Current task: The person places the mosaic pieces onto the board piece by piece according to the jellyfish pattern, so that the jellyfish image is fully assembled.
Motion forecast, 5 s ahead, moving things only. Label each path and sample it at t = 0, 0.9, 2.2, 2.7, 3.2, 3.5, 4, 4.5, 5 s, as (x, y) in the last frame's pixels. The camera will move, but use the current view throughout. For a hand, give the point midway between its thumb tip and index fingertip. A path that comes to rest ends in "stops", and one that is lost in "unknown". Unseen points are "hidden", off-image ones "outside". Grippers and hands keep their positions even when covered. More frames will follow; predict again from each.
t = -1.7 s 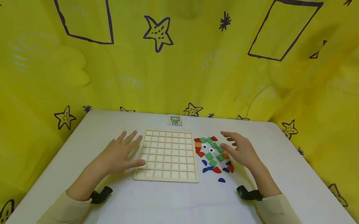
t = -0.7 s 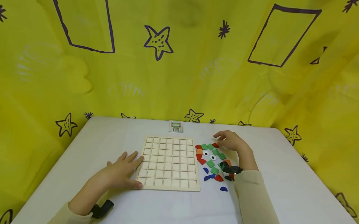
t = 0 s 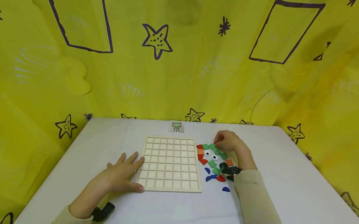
red quarter-circle tile: (216, 144) (200, 139) (184, 146) stops
right hand: (219, 144) (202, 138) (187, 150) (187, 148) (197, 139) (204, 138) (208, 142) (208, 146) (209, 145)

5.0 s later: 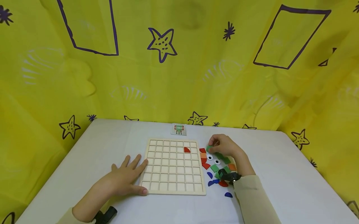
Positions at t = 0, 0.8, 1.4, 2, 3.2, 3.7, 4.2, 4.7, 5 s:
green square tile: (209, 148) (197, 144) (184, 148) (179, 150) stops
green square tile: (215, 151) (215, 151) (215, 151) (215, 151) (215, 151) (215, 151) (215, 150) (211, 146) (210, 144)
right hand: (212, 148) (200, 143) (187, 147) (182, 149) (210, 139) (215, 148) (214, 150) (214, 148) (212, 145)

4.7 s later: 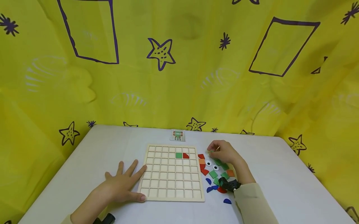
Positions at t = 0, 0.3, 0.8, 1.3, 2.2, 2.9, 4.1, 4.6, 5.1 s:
green square tile: (209, 151) (208, 149) (205, 146) (200, 148) (190, 152) (173, 153) stops
right hand: (212, 153) (210, 150) (207, 145) (203, 144) (191, 149) (176, 150) (204, 149) (220, 156) (220, 160)

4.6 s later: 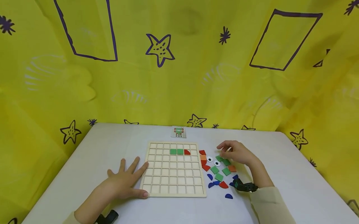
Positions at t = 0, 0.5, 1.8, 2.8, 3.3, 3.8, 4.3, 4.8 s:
green square tile: (219, 158) (219, 158) (219, 157) (210, 151) (196, 148) (181, 147) (171, 148) (166, 150)
right hand: (221, 152) (221, 156) (222, 158) (213, 150) (198, 147) (183, 146) (173, 147) (168, 149)

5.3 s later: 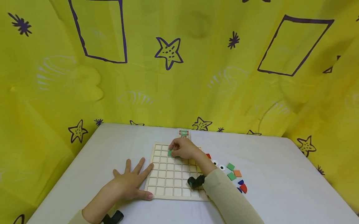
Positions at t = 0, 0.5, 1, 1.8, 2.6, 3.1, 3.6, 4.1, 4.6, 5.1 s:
red quarter-circle tile: (207, 156) (207, 156) (207, 156) (208, 155) (193, 143) (176, 144) (170, 148) (164, 152) stops
right hand: (173, 152) (190, 147) (209, 152) (210, 155) (196, 143) (179, 143) (172, 147) (167, 151) (165, 156) (179, 155)

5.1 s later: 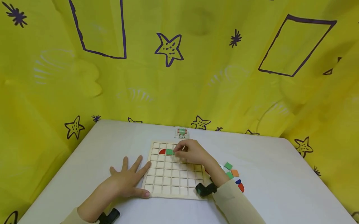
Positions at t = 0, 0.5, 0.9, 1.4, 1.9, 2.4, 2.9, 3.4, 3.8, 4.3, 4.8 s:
orange square tile: (206, 159) (206, 159) (206, 159) (206, 159) (206, 156) (193, 158) stops
red quarter-circle tile: (207, 165) (207, 165) (207, 165) (207, 165) (207, 165) (207, 165) (207, 165) (207, 165) (207, 166) (205, 161) (201, 158)
right hand: (177, 154) (212, 150) (211, 155) (207, 160) (207, 155) (196, 157) (193, 161) (207, 159) (210, 166) (208, 161) (205, 156)

